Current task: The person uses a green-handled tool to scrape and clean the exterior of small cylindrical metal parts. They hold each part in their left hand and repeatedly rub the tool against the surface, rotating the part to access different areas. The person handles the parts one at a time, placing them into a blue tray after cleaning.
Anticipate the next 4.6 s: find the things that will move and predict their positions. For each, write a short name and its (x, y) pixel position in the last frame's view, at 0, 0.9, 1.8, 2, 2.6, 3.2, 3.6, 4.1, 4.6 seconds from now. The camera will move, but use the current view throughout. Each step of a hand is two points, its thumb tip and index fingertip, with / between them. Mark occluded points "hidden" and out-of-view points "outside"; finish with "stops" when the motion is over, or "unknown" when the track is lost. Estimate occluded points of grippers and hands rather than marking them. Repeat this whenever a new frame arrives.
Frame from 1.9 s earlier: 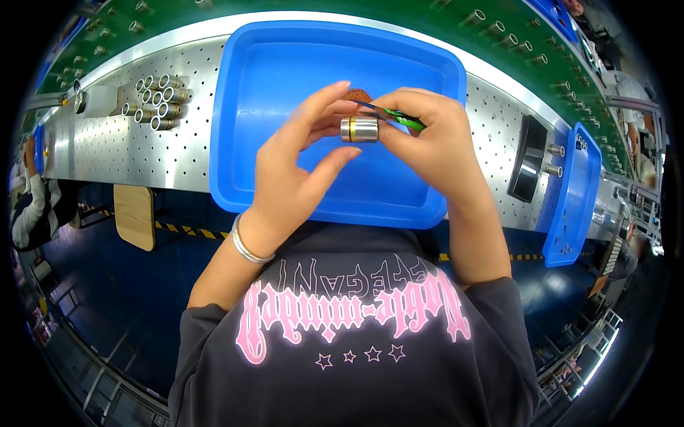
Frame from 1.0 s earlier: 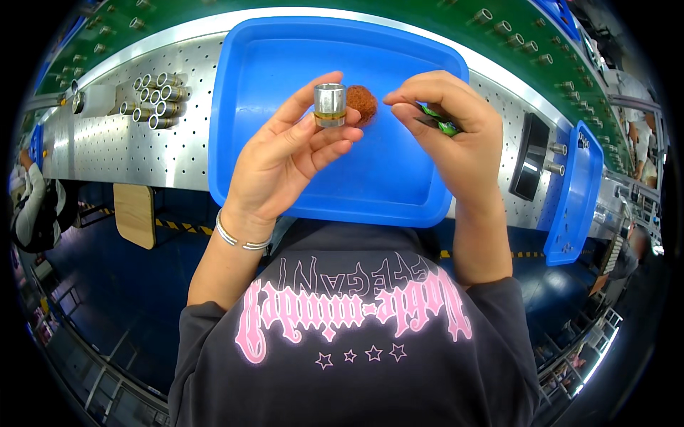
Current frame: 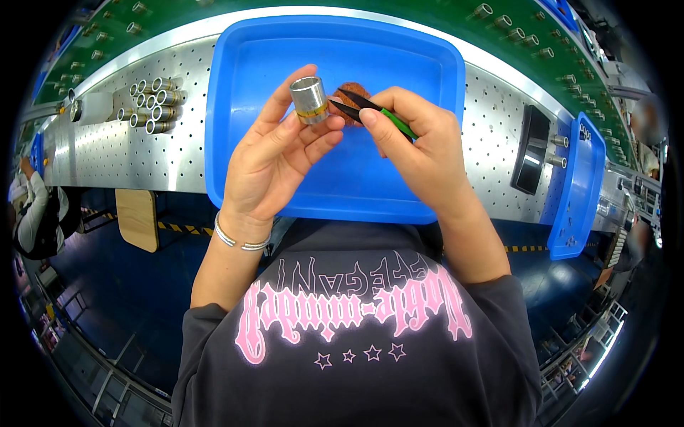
green-handled snips: (376, 112) (375, 117) (393, 104) (384, 106) (389, 104) (388, 96) (376, 100) (369, 99) (369, 111)
metal cylinder with yellow band: (310, 100) (314, 101) (328, 112) (329, 115) (327, 112) (325, 105) (326, 106) (333, 119) (312, 99)
left hand: (286, 113)/(308, 70) (295, 115)/(308, 72) (321, 128)/(331, 79) (322, 127)/(332, 80) (331, 129)/(330, 81) (318, 119)/(322, 75) (322, 122)/(323, 78) (338, 132)/(336, 89) (307, 110)/(307, 77)
right hand: (367, 117)/(364, 114) (363, 124)/(365, 120) (360, 126)/(360, 96) (355, 127)/(358, 111) (358, 116)/(363, 107) (358, 109)/(364, 100) (349, 111)/(353, 102) (344, 107)/(348, 99) (353, 124)/(354, 98)

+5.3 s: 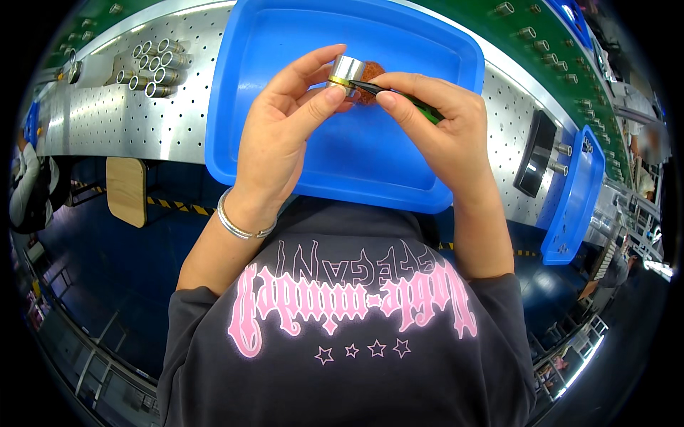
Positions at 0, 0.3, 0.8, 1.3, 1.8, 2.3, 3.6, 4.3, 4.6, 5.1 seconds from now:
green-handled snips: (398, 96) (398, 97) (393, 80) (433, 52) (426, 63) (405, 46) (405, 88) (349, 19) (136, 35) (85, 53)
metal cylinder with yellow band: (346, 81) (350, 85) (357, 93) (342, 78) (345, 83) (365, 97) (356, 103) (300, 82) (198, 116) (177, 141)
right hand: (381, 100)/(381, 84) (381, 101)/(381, 85) (373, 88)/(369, 78) (401, 60)/(391, 58) (389, 73)/(389, 70) (363, 65)/(358, 57) (376, 98)/(371, 98) (341, 31)/(337, 17) (137, 42)/(130, 39) (96, 43)/(91, 48)

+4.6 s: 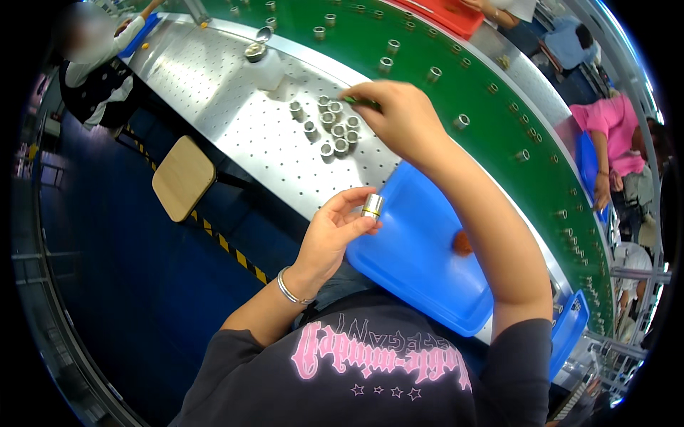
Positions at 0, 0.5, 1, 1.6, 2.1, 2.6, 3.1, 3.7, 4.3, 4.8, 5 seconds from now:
green-handled snips: (361, 101) (275, 43) (320, 77) (448, 244) (465, 254) (463, 256) (487, 250) (486, 255) (476, 259) stops
metal cylinder with yellow band: (372, 207) (333, 207) (332, 183) (431, 217) (451, 228) (452, 230) (458, 244) (463, 245) (458, 249) stops
left hand: (373, 219)/(374, 191) (331, 222)/(335, 194) (328, 192)/(331, 167) (430, 233)/(431, 197) (452, 244)/(450, 207) (454, 245)/(449, 207) (459, 252)/(458, 223) (455, 253)/(452, 246) (452, 248)/(445, 250) stops
right hand: (360, 108)/(352, 97) (291, 47)/(281, 44) (327, 83)/(321, 73) (461, 260)/(460, 241) (474, 269)/(478, 251) (473, 271)/(477, 255) (476, 254)/(477, 244) (469, 255)/(471, 255) (461, 261)/(466, 257) stops

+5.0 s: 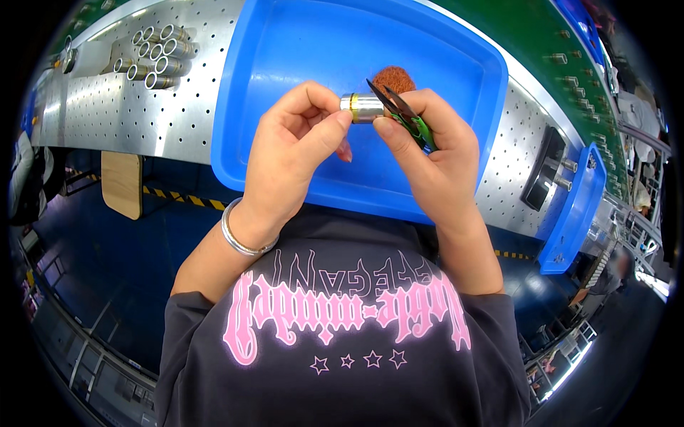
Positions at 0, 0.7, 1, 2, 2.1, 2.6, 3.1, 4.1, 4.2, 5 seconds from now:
green-handled snips: (405, 116) (422, 110) (432, 107) (422, 113) (420, 115) (428, 120) (445, 114) outside outside (425, 91)
metal cylinder with yellow band: (362, 108) (352, 110) (353, 100) (352, 82) (356, 85) (368, 89) (380, 108) outside stops
metal cylinder with yellow band: hidden hidden hidden hidden hidden hidden hidden outside outside (363, 72)
left hand: (345, 114)/(343, 117) (344, 117)/(336, 121) (336, 105)/(340, 110) (344, 93)/(350, 61) (348, 95)/(353, 61) (364, 100)/(364, 62) (382, 116)/(379, 76) (340, 73)/(345, 55) (340, 69)/(341, 48) (364, 97)/(361, 46)
right hand: (376, 124)/(387, 115) (364, 121)/(374, 109) (378, 119)/(388, 103) (406, 119)/(414, 96) (404, 121)/(411, 100) (413, 122)/(418, 108) (410, 114)/(409, 93) outside outside (376, 95)/(374, 79)

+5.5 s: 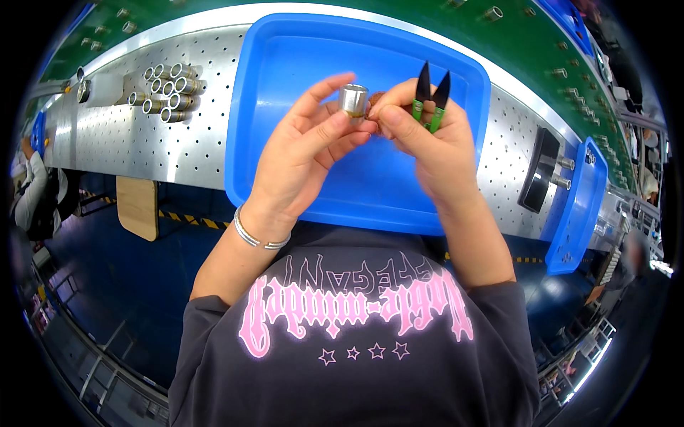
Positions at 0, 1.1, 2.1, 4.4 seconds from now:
green-handled snips: (430, 99) (456, 96) (444, 108) (408, 114)
metal cylinder with yellow band: (354, 102) (363, 116) (370, 119) (353, 112)
left hand: (344, 111)/(349, 79) (356, 128)/(351, 74) (368, 133)/(371, 92) (357, 127)/(355, 87)
right hand: (385, 113)/(381, 115) (418, 103)/(424, 105) (400, 105)/(404, 107) (387, 116)/(390, 101)

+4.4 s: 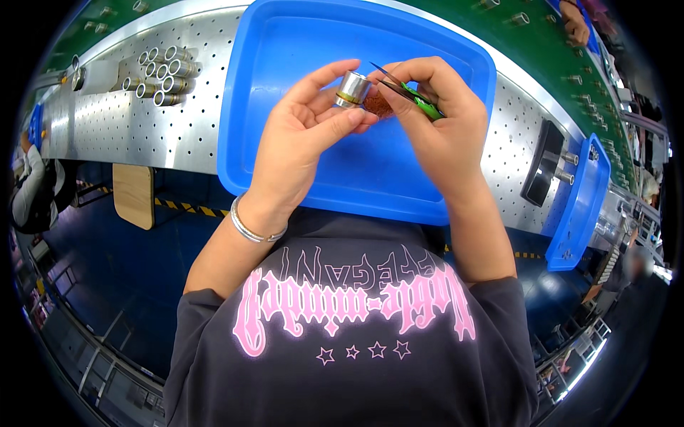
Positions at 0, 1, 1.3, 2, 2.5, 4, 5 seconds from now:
green-handled snips: (410, 94) (405, 105) (403, 106) (422, 7) outside (406, 103) (416, 84)
metal cylinder with yellow band: (352, 92) (344, 83) (347, 85) (385, 6) outside stops
metal cylinder with yellow band: hidden hidden hidden outside outside (335, 85) (352, 102)
left hand: (356, 107)/(355, 66) (352, 101)/(348, 55) (355, 104)/(349, 55) (348, 94)/(335, 49) (315, 92)/(326, 79) (331, 95)/(326, 50) (348, 117)/(343, 60)
right hand: (388, 96)/(392, 80) (387, 109)/(391, 91) (387, 108)/(391, 95) (404, 8)/(398, 8) outside (366, 108)/(361, 94) (389, 87)/(392, 89)

